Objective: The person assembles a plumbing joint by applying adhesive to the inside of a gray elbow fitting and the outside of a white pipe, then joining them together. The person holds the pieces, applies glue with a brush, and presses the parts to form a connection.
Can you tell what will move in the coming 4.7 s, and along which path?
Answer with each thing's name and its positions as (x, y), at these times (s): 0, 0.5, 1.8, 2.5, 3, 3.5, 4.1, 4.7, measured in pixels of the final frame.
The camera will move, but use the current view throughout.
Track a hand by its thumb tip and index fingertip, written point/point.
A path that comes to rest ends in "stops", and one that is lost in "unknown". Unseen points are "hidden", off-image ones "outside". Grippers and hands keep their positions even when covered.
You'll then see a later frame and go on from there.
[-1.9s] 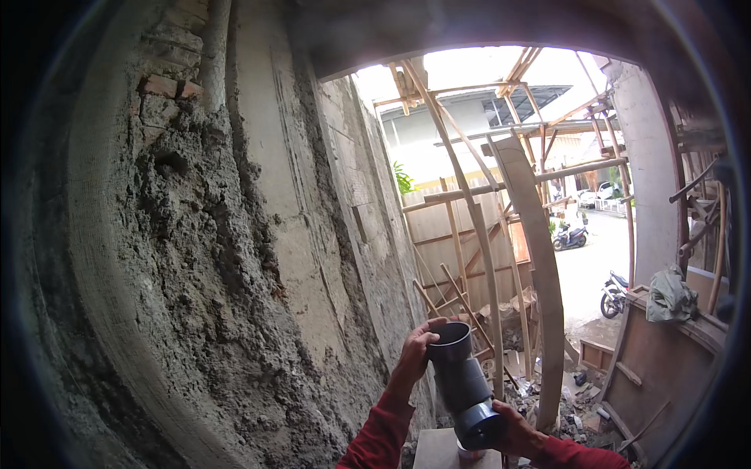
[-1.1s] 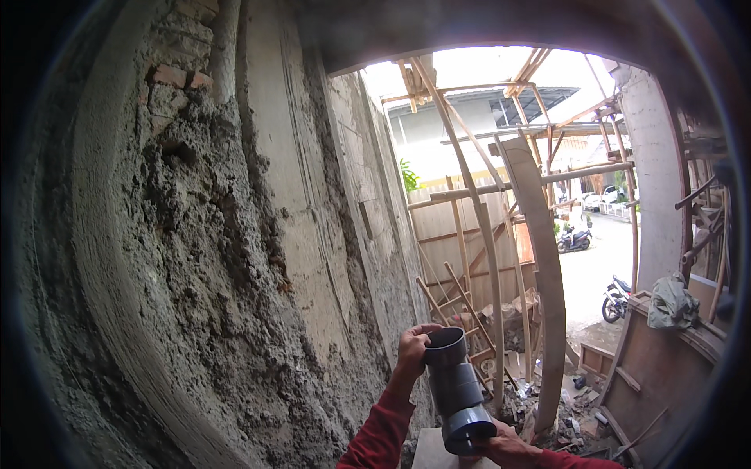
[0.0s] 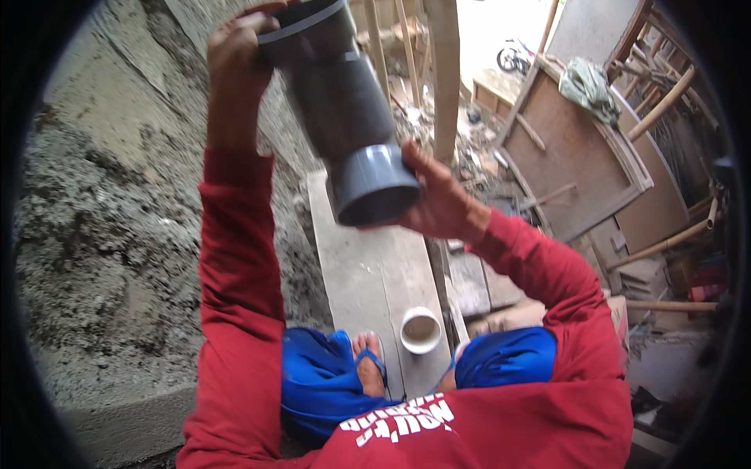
gray PVC elbow fitting: (341, 108) (390, 136) (521, 160) (504, 176) (450, 184) (455, 192) (452, 199) (456, 181)
short white PVC pipe: (420, 331) (420, 331) (420, 331) (412, 299) (417, 277) (420, 280) (421, 286) (417, 260)
left hand: (265, 29)/(280, 10) (290, 16)/outside (391, 328)/(412, 290) (417, 321)/(413, 282) (424, 287)/(417, 253) (431, 288)/(419, 250) (432, 287)/(420, 260) (432, 286)/(389, 248)
right hand: (412, 136)/(354, 160) (430, 137)/(384, 153) (533, 200)/(505, 188) (506, 213)/(489, 204) (454, 224)/(446, 206) (457, 229)/(444, 217) (454, 235)/(443, 226) (458, 211)/(442, 214)

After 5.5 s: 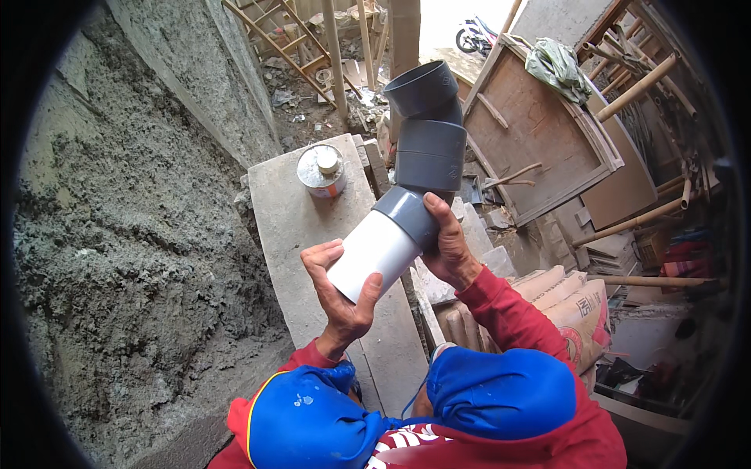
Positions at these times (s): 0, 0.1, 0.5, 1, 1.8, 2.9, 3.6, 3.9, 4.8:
gray PVC elbow fitting: (429, 154) (427, 153) (418, 162) (416, 171) (424, 177) (423, 189) (409, 203) (393, 217) (302, 245)
short white PVC pipe: (373, 257) (375, 256) (389, 262) (396, 275) (397, 282) (406, 298) (394, 308) (404, 318) (381, 312)
left hand: (376, 277)/(337, 248) (378, 275)/(338, 244) (369, 275)/(360, 247) (375, 282)/(379, 243) (378, 285)/(384, 247) (388, 287)/(400, 269) (409, 300)/(389, 269) (407, 300)/(397, 279) (335, 274)/(331, 249)
right hand: (427, 194)/(404, 192) (426, 191)/(404, 191) (431, 187)/(408, 197) (430, 197)/(408, 205) (435, 208)/(412, 214) (439, 227)/(410, 223) (408, 254)/(395, 230) (400, 267)/(390, 238) (360, 282)/(354, 252)

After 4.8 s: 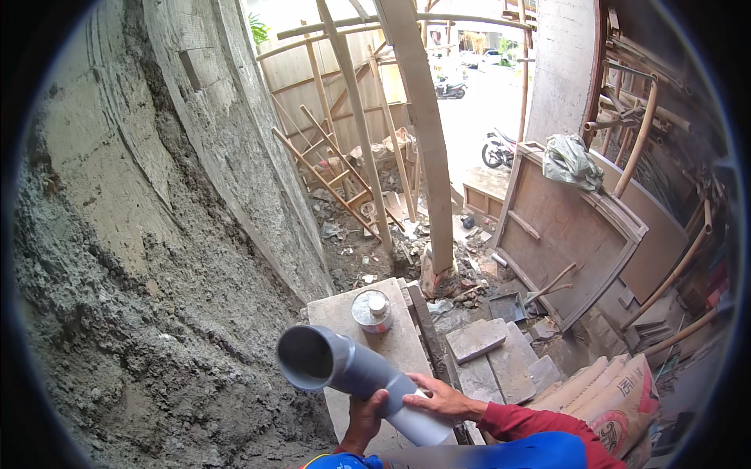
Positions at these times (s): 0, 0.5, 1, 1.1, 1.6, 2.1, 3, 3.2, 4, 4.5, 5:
gray PVC elbow fitting: (356, 369) (319, 360) (271, 342) (267, 343) (309, 346) (347, 377) (347, 375) (345, 376) (347, 380) (348, 379) (336, 360)
short white PVC pipe: (421, 422) (396, 400) (409, 388) (424, 387) (413, 385) (436, 371) (447, 369) (447, 369) (446, 371) (447, 372) (453, 368)
left hand: (383, 392)/(380, 373) (347, 375)/(336, 356) (304, 350)/(301, 341) (295, 347)/(297, 338) (329, 361)/(331, 355) (357, 378)/(379, 376) (359, 370)/(376, 365) (358, 372)/(374, 366) (356, 375)/(376, 369) (351, 369)/(377, 362) (365, 376)/(353, 362)
right hand: (403, 399)/(399, 376) (415, 399)/(401, 392) (415, 416)/(427, 374) (428, 414)/(440, 371) (423, 404)/(418, 366) (441, 389)/(451, 347) (449, 386)/(464, 346) (449, 387)/(464, 346) (451, 388)/(463, 349) (452, 389)/(464, 350) (456, 385)/(471, 347)

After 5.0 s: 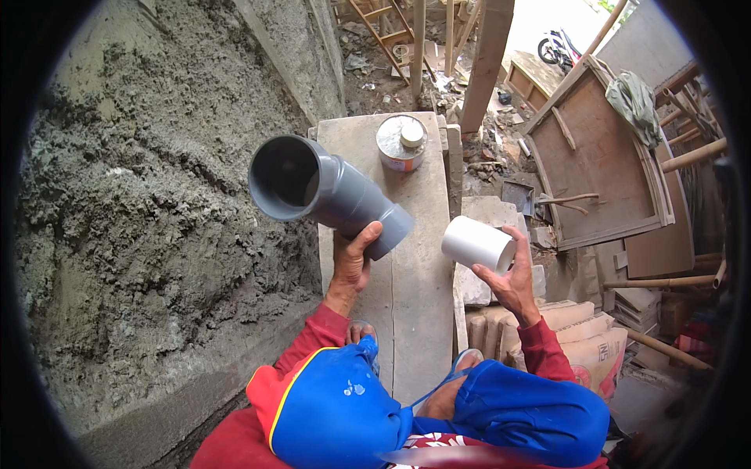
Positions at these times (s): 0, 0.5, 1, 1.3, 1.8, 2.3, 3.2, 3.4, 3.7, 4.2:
gray PVC elbow fitting: (343, 197) (332, 199) (358, 216) (362, 218) (366, 220) (339, 213) (352, 239) (358, 239) stops
short white PVC pipe: (478, 245) (477, 246) (476, 246) (476, 245) (477, 242) (490, 238) (486, 253) (484, 257) (469, 274) (448, 296)
left hand: (376, 225)/(362, 203) (353, 210)/(305, 199) (361, 220)/(311, 205) (361, 222)/(311, 203) (353, 222)/(318, 198) (345, 254)/(324, 221) (332, 273)/(312, 235) (339, 271)/(315, 215) (355, 275)/(331, 211) (447, 315)/(440, 251)
right hand: (475, 267)/(505, 228) (472, 268)/(504, 229) (470, 268)/(502, 229) (470, 267)/(500, 228) (472, 265)/(499, 227) (485, 261)/(515, 222) (496, 262)/(500, 242) (496, 267)/(496, 242) (495, 278)/(475, 254) (476, 302)/(445, 280)

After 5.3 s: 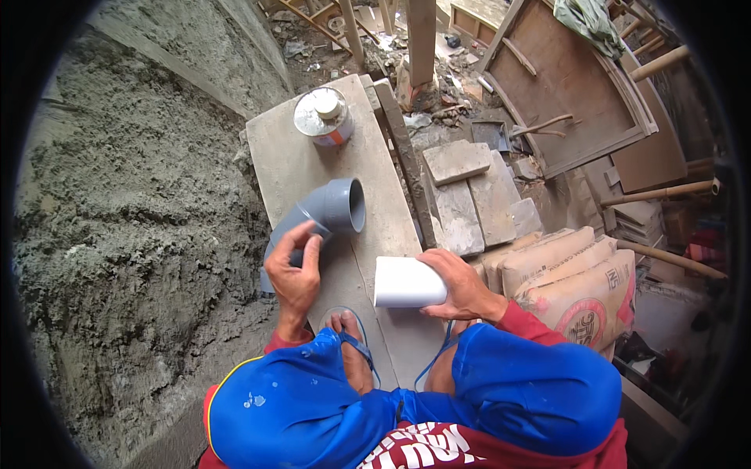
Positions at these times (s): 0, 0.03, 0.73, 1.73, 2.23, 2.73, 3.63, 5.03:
short white PVC pipe: (410, 283) (408, 285) (366, 297) stops
metal glue can: (324, 120) (324, 120) (324, 120) (321, 112) (324, 96) (330, 115) (297, 148) (293, 150)
white glue cap with brush: (326, 104) (326, 104) (326, 104) (328, 99) (351, 91) (377, 114) (356, 124) (349, 120)
left hand: (323, 243)/(316, 223) (317, 241)/(307, 221) (321, 250)/(292, 202) (337, 138)/(303, 86) (337, 122)/(311, 66) (335, 143)/(343, 86) (318, 164)/(270, 125) (316, 169)/(267, 130)
right hand: (425, 307)/(419, 254) (427, 309)/(416, 259) (378, 330)/(384, 278) (330, 116)/(328, 96) (352, 107)/(342, 83) (378, 129)/(366, 98) (352, 137)/(354, 107) (343, 129)/(349, 108)

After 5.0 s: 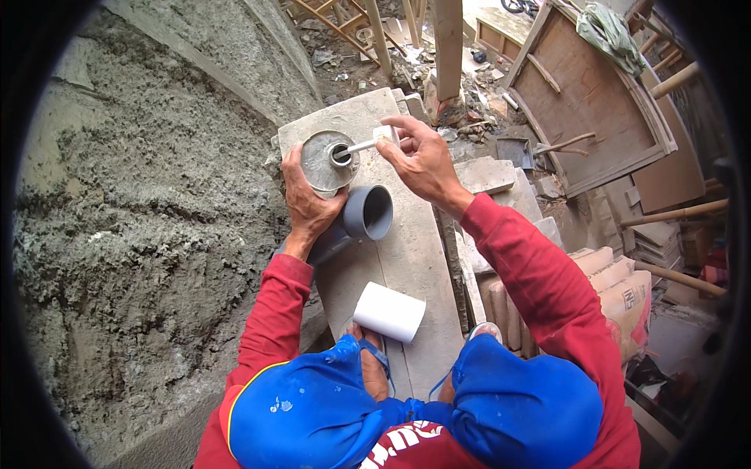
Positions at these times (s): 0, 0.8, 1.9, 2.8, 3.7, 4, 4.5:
white glue cap with brush: (383, 137) (419, 174) (406, 216) (407, 215) (401, 201) (406, 214) (412, 215)
right hand: (377, 145)/(382, 125) (430, 168)/(419, 168) (407, 226)/(401, 206) (410, 223)/(401, 208) (411, 219)/(394, 207) (408, 225)/(400, 209) (418, 201)/(409, 210)

